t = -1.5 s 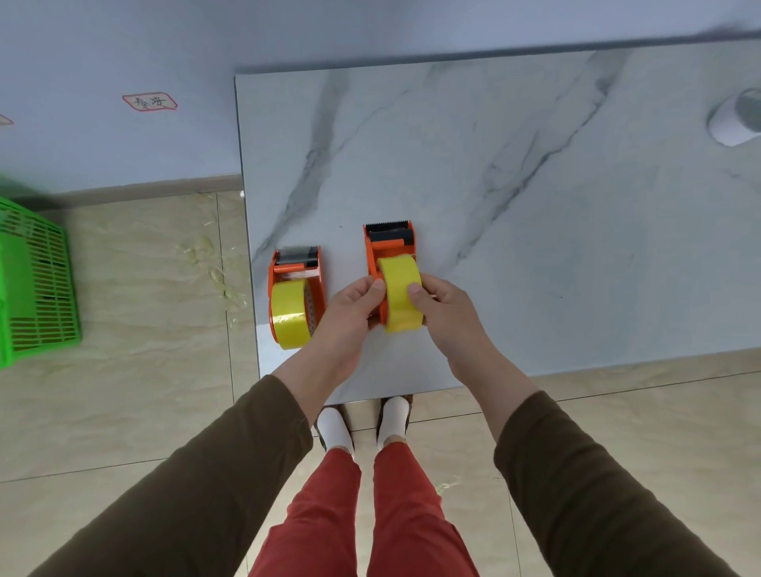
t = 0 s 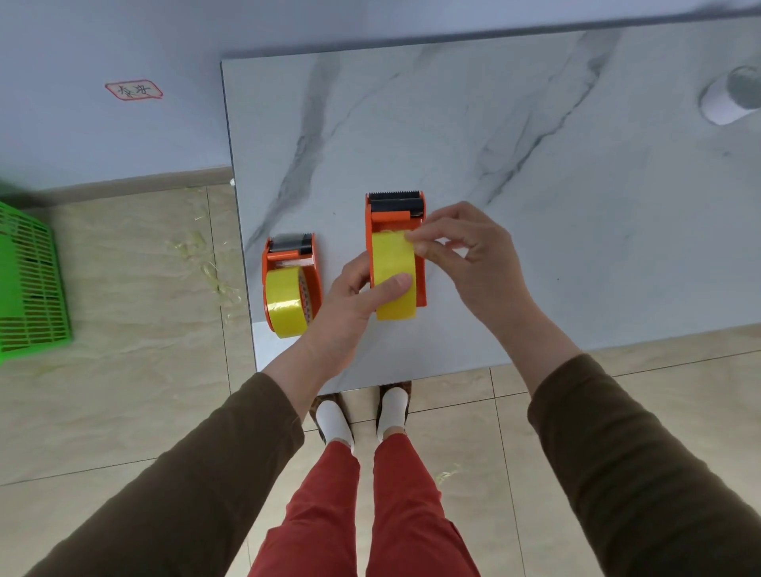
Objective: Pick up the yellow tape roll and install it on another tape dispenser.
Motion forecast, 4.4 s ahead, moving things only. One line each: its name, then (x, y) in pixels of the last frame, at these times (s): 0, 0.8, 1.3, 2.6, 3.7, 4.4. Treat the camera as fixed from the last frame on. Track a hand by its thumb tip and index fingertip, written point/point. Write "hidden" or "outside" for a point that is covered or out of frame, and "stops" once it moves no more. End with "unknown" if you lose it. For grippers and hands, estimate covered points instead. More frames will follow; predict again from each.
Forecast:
yellow tape roll: (394, 274) (417, 277) (419, 304) (384, 285) (367, 282) (367, 287)
orange tape dispenser: (395, 238) (402, 236) (421, 257) (388, 253) (360, 258) (362, 260)
left hand: (407, 273)/(405, 251) (434, 298)/(414, 262) (442, 315)/(438, 267) (402, 272)/(398, 264) (378, 245)/(352, 257) (361, 279)/(366, 278)
right hand: (419, 241)/(408, 235) (455, 211)/(460, 230) (451, 187)/(457, 207) (418, 243)/(377, 254) (387, 259)/(371, 277) (377, 280)/(378, 270)

